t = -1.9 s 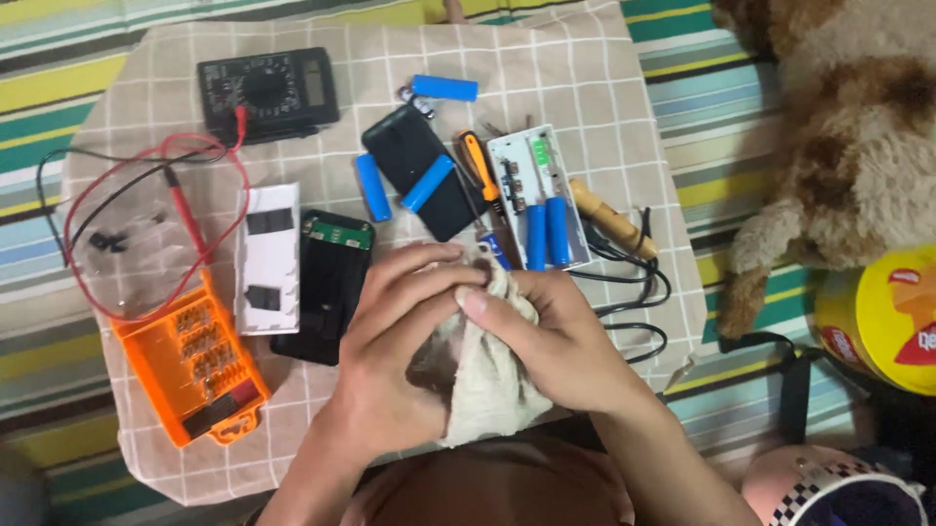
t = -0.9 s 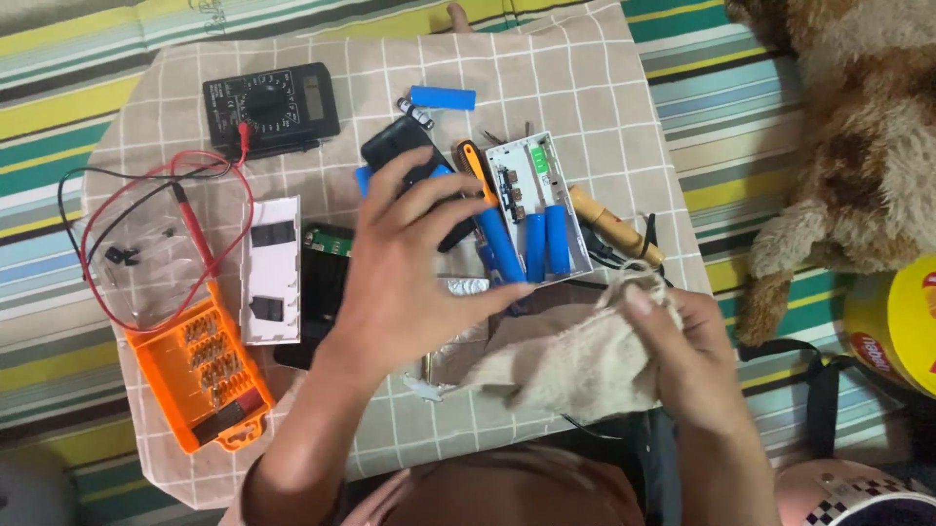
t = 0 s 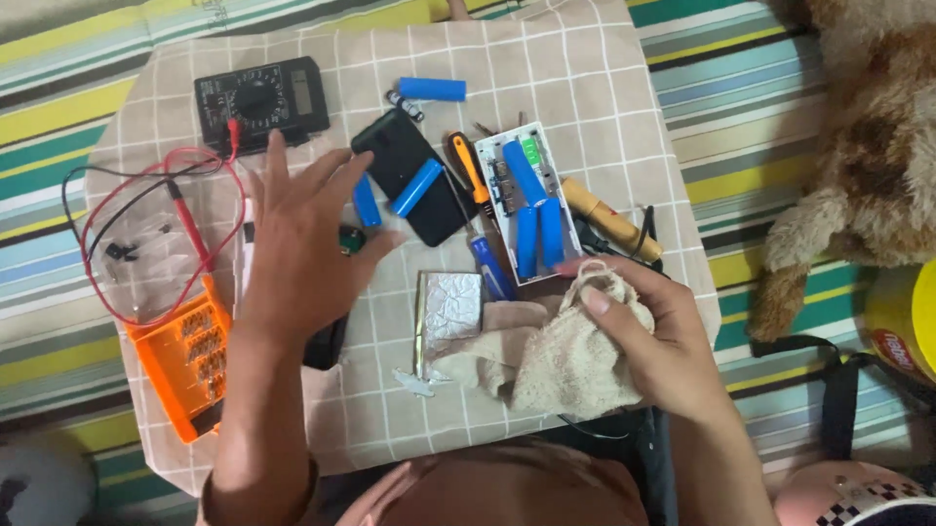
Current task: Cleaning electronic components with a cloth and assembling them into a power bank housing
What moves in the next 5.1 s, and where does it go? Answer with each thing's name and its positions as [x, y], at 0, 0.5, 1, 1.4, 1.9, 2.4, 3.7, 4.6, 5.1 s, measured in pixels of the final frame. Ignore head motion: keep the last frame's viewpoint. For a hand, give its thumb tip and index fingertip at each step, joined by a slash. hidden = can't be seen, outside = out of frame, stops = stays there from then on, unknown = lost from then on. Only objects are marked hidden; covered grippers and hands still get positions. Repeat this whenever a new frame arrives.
off-white cloth: [563, 351] [521, 350] [498, 328] [502, 351] [493, 355] [486, 381] [607, 380] [551, 339] [506, 335]
blue cylindrical battery: [364, 200] [364, 204] [446, 282] hidden hidden hidden [516, 257] [508, 245] [508, 245]
blue cylindrical battery: [417, 187] [417, 187] [417, 187] [417, 187] [417, 187] [417, 187] [417, 187] [411, 201] [477, 319]
left hand: [403, 238]/[373, 154] [399, 236]/[340, 152] [472, 345]/[423, 232] [489, 356]/[459, 256] [476, 335]/[405, 277] [487, 370]/[419, 339] [559, 288]/[542, 246] [408, 237]/[393, 238] [497, 361]/[466, 340]
right hand: [587, 292]/[562, 273] [549, 299]/[522, 271] [503, 322]/[505, 256] [504, 285]/[487, 306] [484, 331]/[466, 320] [469, 305]/[448, 322] [664, 303]/[653, 342] [633, 278]/[601, 251] [509, 327]/[496, 276]

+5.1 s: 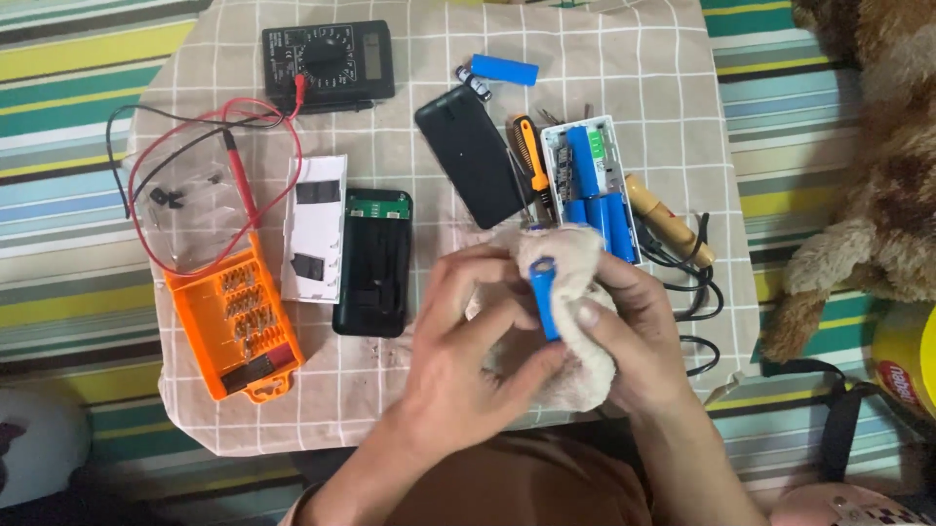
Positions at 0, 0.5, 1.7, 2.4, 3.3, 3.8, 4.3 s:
off-white cloth: [567, 321] [551, 336] [526, 355] [558, 348] [565, 397] [565, 362] [604, 356]
blue cylindrical battery: [546, 301] [529, 273] [515, 337] [559, 367] [616, 220] [660, 261] [660, 261]
blue cylindrical battery: [505, 70] [505, 70] [505, 70] [505, 70] [505, 70] [505, 70] [522, 47]
left hand: [569, 344]/[535, 320] [537, 365]/[505, 302] [520, 361]/[515, 284] [574, 397]/[562, 308] [621, 264]/[608, 171] [523, 106]/[503, 48] [536, 53]/[519, 47]
right hand: [575, 312]/[559, 262] [540, 302]/[517, 296] [515, 326]/[494, 337] [563, 285]/[538, 323] [570, 393]/[578, 400] [598, 339]/[575, 327] [667, 318]/[641, 333]

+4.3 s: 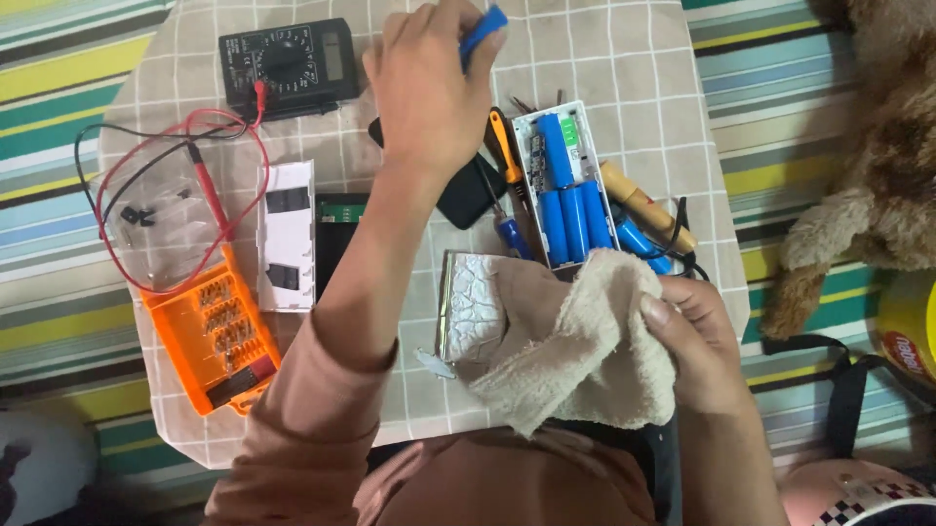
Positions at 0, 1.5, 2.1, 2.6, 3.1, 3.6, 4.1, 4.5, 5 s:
off-white cloth: [585, 348] [499, 377] [484, 379] [476, 388] [515, 373] [500, 375] [470, 377] [484, 376] [509, 344]
blue cylindrical battery: [481, 34] [513, 343] [500, 365] [492, 316] [529, 358] [508, 358] [497, 322] [503, 314] [536, 378]
left hand: [495, 39]/[477, 34] [522, 394]/[514, 291] [523, 395]/[489, 302] [507, 352]/[482, 291] [538, 381]/[533, 304] [526, 378]/[511, 302] [499, 358]/[488, 296] [503, 345]/[492, 287] [540, 422]/[521, 315]
right hand: [646, 306]/[622, 322] [524, 314]/[505, 326] [499, 330]/[478, 337] [485, 351]/[476, 344] [540, 307]/[515, 309] [509, 319]/[486, 309] [479, 369]/[469, 355] [484, 358]/[480, 345] [552, 275]/[525, 316]

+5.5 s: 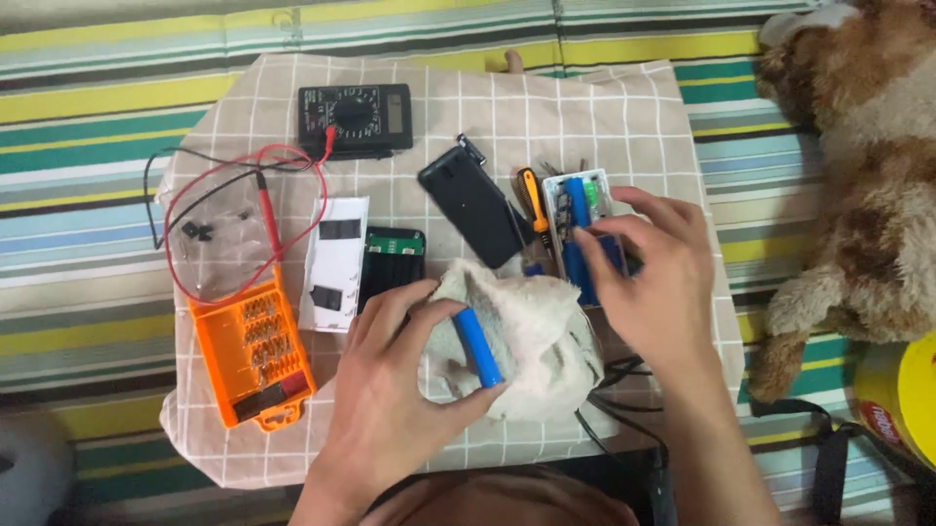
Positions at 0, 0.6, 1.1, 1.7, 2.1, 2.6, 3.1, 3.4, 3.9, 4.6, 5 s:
off-white cloth: [524, 343] [524, 343] [524, 343] [524, 343] [524, 343] [524, 343] [563, 417] [573, 333] [621, 118] [591, 124] [591, 124]
blue cylindrical battery: [578, 205] [579, 204] [617, 188] [502, 261] [488, 263] [470, 265] stops
blue cylindrical battery: [578, 270] [578, 270] [578, 270] [578, 270] [578, 270] [578, 270] [578, 270] [578, 270] [578, 270] [583, 271] [556, 336]
blue cylindrical battery: [478, 348] [483, 349] [460, 394] [501, 308] [499, 294] [490, 286] stops
white power bank housing: [585, 237] [585, 237] [585, 237] [585, 237] [585, 237] [585, 237] [585, 237] [585, 237] [585, 237] [598, 234] [569, 288]
small blue circuit board: [562, 216] [562, 216] [562, 216] [562, 216] [566, 210] [577, 218] [644, 229] [648, 209] [629, 233] [638, 231] [626, 260]
left hand: [500, 386]/[460, 309] [508, 379]/[463, 311] [478, 443]/[448, 353] [528, 345]/[482, 271] [526, 323]/[475, 266] [519, 295]/[442, 217] [533, 456]/[525, 401] [487, 240]/[494, 201] [604, 114]/[544, 78] [589, 323]/[579, 150] [576, 389]/[509, 191]
right hand: [581, 232]/[589, 227] [575, 221]/[597, 183] [598, 210]/[628, 181] [533, 247]/[541, 242] [561, 219]/[580, 204] [568, 216]/[586, 196] [639, 210]/[667, 204] [649, 210]/[674, 210] [625, 231]/[646, 219] [648, 229]/[651, 206] [637, 256]/[642, 234]

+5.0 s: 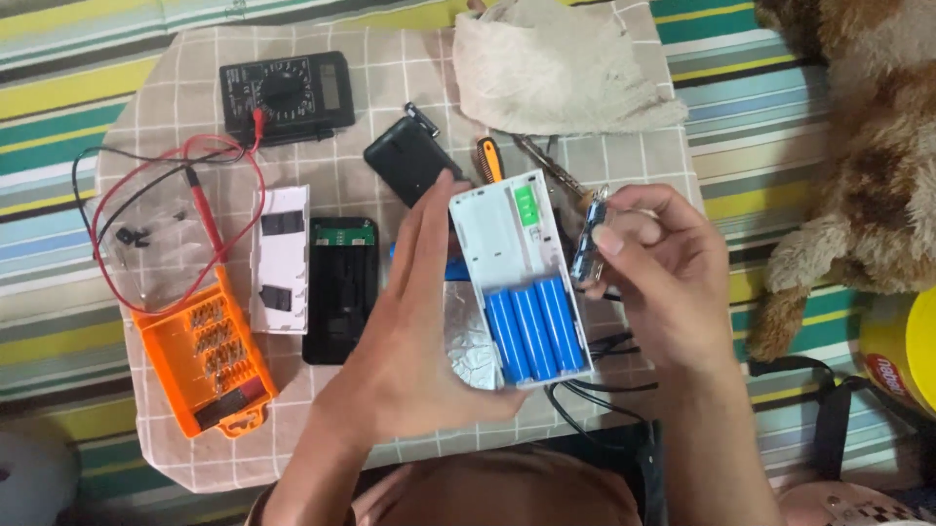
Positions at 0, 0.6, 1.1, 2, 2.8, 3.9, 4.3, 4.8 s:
blue cylindrical battery: [507, 336] [418, 350] [412, 390] [386, 393] [402, 400] [402, 392] [404, 391] [410, 391]
white power bank housing: [519, 281] [427, 311] [428, 356] [404, 355] [411, 360] [415, 353] [416, 353] [424, 361]
small blue circuit board: [588, 241] [486, 290] [471, 284] [420, 308] [419, 326] [449, 314] [428, 310] [433, 308]
left hand: [534, 390]/[442, 175] [477, 337]/[437, 260] [462, 370]/[430, 264] [438, 373]/[412, 271] [447, 374]/[396, 265] [452, 370]/[398, 265] [452, 367]/[406, 266] [462, 368]/[418, 263]
right hand: [599, 237]/[606, 210] [498, 285]/[500, 239] [483, 279]/[492, 243] [426, 325]/[435, 256] [434, 299]/[441, 288] [449, 292]/[467, 271] [422, 285]/[445, 284] [445, 260]/[470, 300]

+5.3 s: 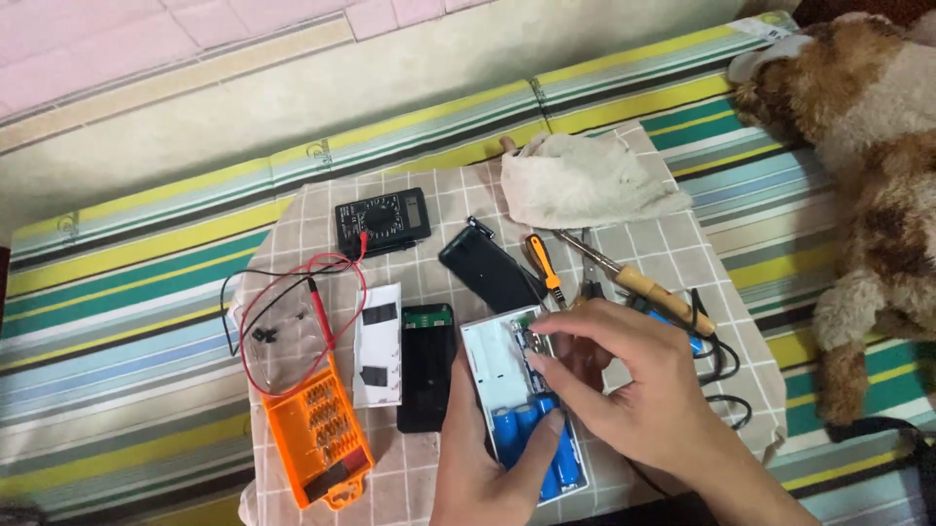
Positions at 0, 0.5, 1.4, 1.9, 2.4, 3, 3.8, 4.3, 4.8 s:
blue cylindrical battery: [507, 438] [516, 506] [503, 445] [520, 427] [518, 442] [519, 450] stops
white power bank housing: [522, 405] [527, 472] [518, 414] [534, 401] [535, 413] [538, 422] [540, 426] [539, 420] [535, 414]
small blue circuit board: [529, 355] [550, 403] [531, 364] [554, 361] [568, 381] [583, 390] [559, 381] [557, 375] [551, 376]
left hand: [555, 409]/[497, 318] [568, 472]/[498, 358] [549, 416]/[502, 331] [562, 401]/[520, 318] [566, 415]/[521, 334] [566, 423]/[524, 341] [569, 425]/[530, 344] [568, 420]/[523, 338] [563, 419]/[518, 339]
right hand: [533, 363]/[532, 333] [534, 403]/[550, 388] [549, 382]/[534, 341] [550, 377]/[544, 347] [554, 399]/[569, 349] [564, 371]/[561, 359] [562, 354]/[553, 342] [569, 361]/[567, 335] [558, 381]/[563, 366]

